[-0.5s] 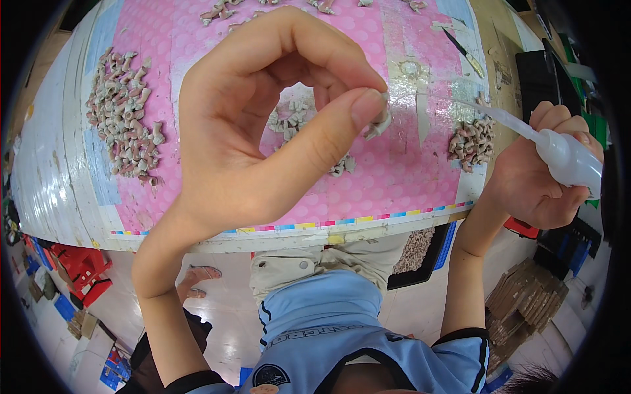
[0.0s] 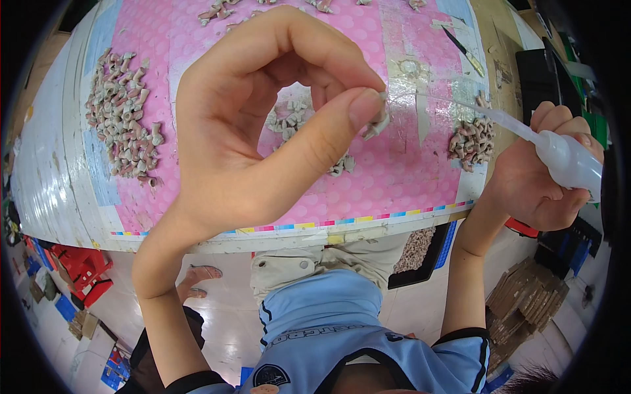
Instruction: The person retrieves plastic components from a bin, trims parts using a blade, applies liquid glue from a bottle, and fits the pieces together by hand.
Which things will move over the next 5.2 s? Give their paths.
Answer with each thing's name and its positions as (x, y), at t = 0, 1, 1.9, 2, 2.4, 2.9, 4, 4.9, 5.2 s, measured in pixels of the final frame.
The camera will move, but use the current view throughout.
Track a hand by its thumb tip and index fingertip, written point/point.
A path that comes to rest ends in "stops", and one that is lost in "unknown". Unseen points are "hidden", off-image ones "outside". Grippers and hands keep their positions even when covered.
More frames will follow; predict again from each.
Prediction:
translucent glue bottle: (566, 159) (566, 164) (567, 171) (567, 170) (567, 169) (566, 169) (510, 46) (501, 36) (431, 45)
assembled grey and pink figurine piece: (376, 120) (377, 120) hidden hidden hidden (375, 117) (374, 117) (347, 23) (369, 21)
right hand: (580, 212)/(577, 137) (582, 221)/(581, 140) (580, 223)/(580, 147) (580, 223)/(580, 146) (581, 225)/(579, 148) (581, 224)/(581, 147) (505, 54)/(480, 22) (472, 31)/(470, 18) (408, 48)/(418, 30)

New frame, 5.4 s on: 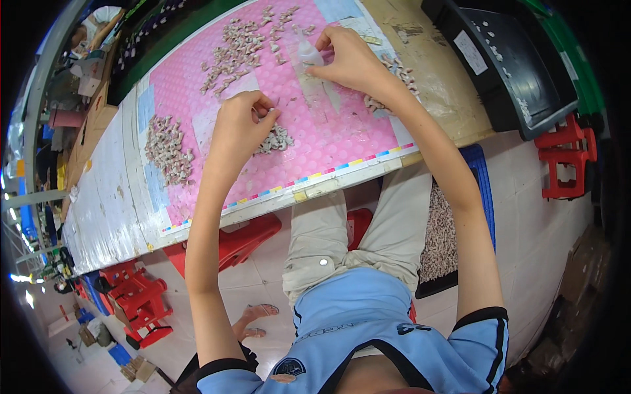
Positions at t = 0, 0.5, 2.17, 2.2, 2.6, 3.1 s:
left hand: (274, 111)/(270, 106) (267, 86)/(275, 78) (250, 101)/(260, 87) (252, 102)/(261, 88) (251, 102)/(259, 90) (252, 103)/(263, 93)
right hand: (315, 59)/(323, 43) (394, 63)/(400, 58) (271, 97)/(268, 92) (272, 95)/(268, 91) (273, 93)/(269, 101) (275, 88)/(271, 105)

